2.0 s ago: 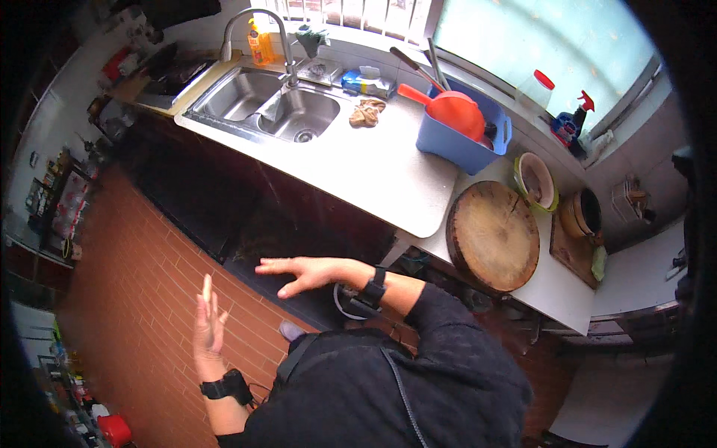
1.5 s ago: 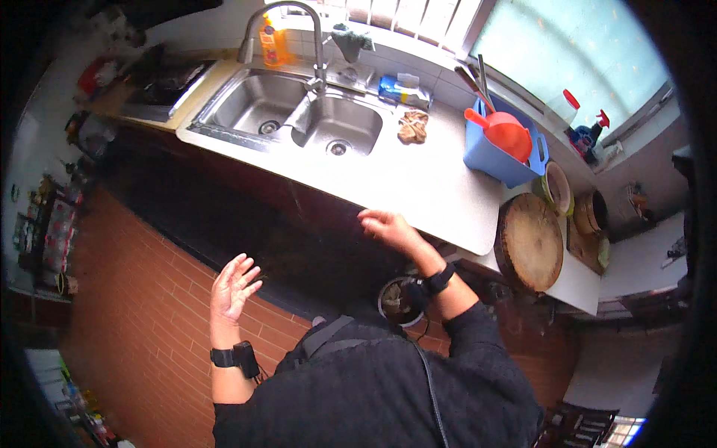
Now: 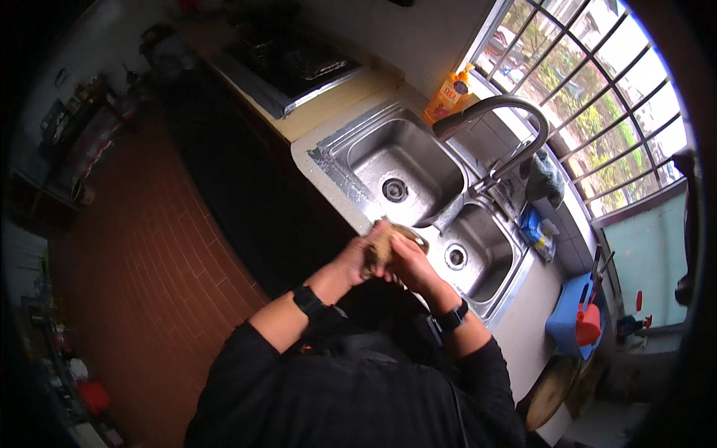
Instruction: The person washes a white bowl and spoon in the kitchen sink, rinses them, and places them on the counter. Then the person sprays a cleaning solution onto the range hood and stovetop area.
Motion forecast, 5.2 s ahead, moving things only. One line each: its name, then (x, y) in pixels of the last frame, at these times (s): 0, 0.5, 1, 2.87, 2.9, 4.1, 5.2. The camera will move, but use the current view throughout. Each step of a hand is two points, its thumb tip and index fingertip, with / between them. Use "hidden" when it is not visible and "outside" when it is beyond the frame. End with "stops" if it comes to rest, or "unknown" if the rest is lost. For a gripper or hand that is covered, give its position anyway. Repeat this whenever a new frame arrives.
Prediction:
brown cleaning rag: (387, 246) (259, 184) (299, 128) (472, 291) (483, 297) (525, 312) (525, 312)
left hand: (376, 223)/(397, 238) (249, 165)/(255, 163) (265, 93)/(289, 105) (457, 188)/(461, 190) (461, 191)/(464, 193) (185, 3)/outside outside
right hand: (393, 238)/(378, 242) (261, 183)/(269, 158) (290, 114)/(292, 107) (473, 287)/(490, 278) (488, 294)/(505, 286) outside outside

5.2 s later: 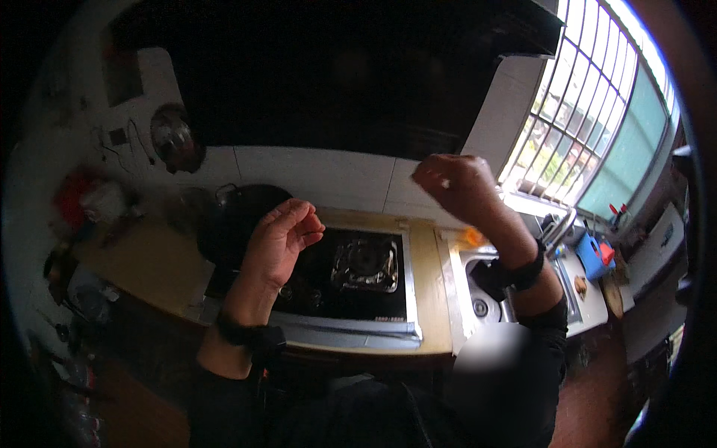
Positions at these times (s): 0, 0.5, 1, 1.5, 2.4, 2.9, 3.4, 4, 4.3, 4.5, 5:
left hand: (298, 204)/(307, 212) (302, 196)/(316, 192) (269, 184)/(280, 175) (249, 188)/(259, 176) (255, 199)/(264, 190) (259, 201)/(273, 196) (398, 331)/(407, 313) outside unknown
right hand: (415, 179)/(412, 172) (415, 175)/(412, 151) (357, 73)/(351, 40) (352, 22)/(349, 2) (343, 18)/outside (306, 83)/(297, 55) (437, 358)/(445, 346) outside unknown

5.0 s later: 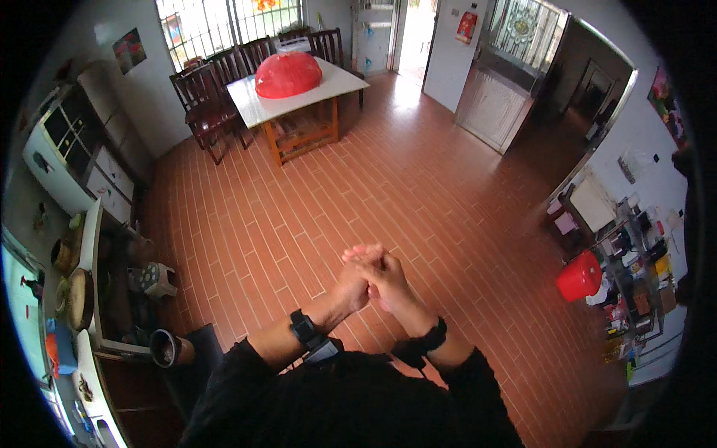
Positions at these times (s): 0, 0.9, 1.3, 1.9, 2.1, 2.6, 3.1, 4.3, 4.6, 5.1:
left hand: (372, 246)/(379, 257) (425, 89)/(426, 95) (421, 59)/(421, 59) (420, 36)/(423, 40) (414, 32)/(415, 34) (401, 23)/(404, 25) (400, 21)/(399, 22) (397, 25)/(397, 26) (380, 34)/(380, 35) (393, 61)/(394, 61)
right hand: (360, 261)/(354, 249) (430, 84)/(425, 87) (419, 58)/(410, 57) (416, 39)/(415, 40) (410, 35)/(408, 36) (408, 24)/(407, 24) (433, 15)/(435, 15) (409, 23)/(406, 22) (388, 30)/(386, 31) (379, 45)/(379, 47)

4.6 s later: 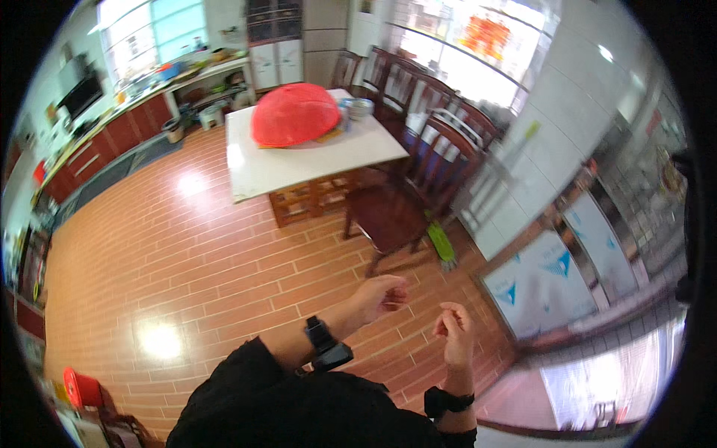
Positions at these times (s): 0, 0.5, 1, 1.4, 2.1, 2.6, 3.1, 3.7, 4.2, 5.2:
left hand: (399, 278)/(403, 282) (154, 242)/(155, 247) (125, 174)/(131, 178) (121, 155)/(125, 158) (140, 104)/(143, 106) (150, 87)/(152, 87) (162, 69)/(165, 69) (168, 66)/(170, 66) (172, 57)/(173, 57) (179, 57)/(179, 58)
right hand: (447, 312)/(443, 306) (190, 215)/(191, 219) (156, 159)/(156, 161) (146, 134)/(146, 135) (168, 84)/(168, 85) (175, 66)/(175, 68) (190, 52)/(190, 53) (184, 48)/(184, 49) (191, 45)/(191, 46) (197, 46)/(200, 44)

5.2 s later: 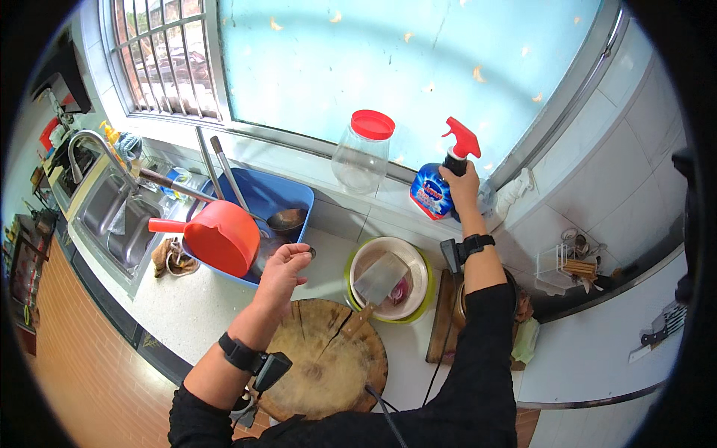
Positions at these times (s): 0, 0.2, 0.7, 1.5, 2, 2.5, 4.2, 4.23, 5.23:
blue spray bottle with red trigger: (439, 181) (437, 184) (245, 329) hidden hidden hidden (37, 173) (37, 173) (25, 219)
black wok with spatula: (67, 152) (67, 152) (67, 152) (67, 152) (67, 152) (67, 152) (61, 151) (61, 152) (56, 182)
left hand: (308, 256)/(306, 247) (309, 263)/(309, 254) (208, 360)/(186, 287) unknown
right hand: (441, 169)/(455, 164) (439, 177)/(456, 165) (225, 340)/(244, 284) unknown

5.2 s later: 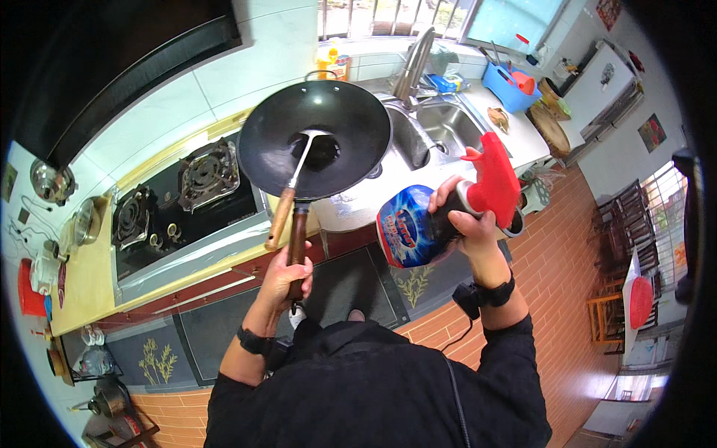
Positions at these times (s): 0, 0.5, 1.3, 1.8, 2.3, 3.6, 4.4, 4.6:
blue spray bottle with red trigger: (431, 218) (459, 223) (409, 192) (403, 179) (262, 104) (144, 57) (104, 74) (85, 75)
black wok with spatula: (315, 140) (382, 142) (376, 142) (366, 140) stops
left hand: (309, 267)/(308, 245) (365, 229)/(366, 216) (364, 211)/(362, 204) (360, 206)/(351, 191) (284, 189)/(230, 137) (123, 181)/(109, 151) (112, 214)/(110, 182) (105, 226)/(106, 196)
right hand: (448, 215)/(444, 195) (475, 219)/(490, 173) (413, 194)/(428, 151) (407, 179)/(422, 121) (230, 63)/(232, 14) (139, 29)/(139, 3) (96, 40)/outside unknown

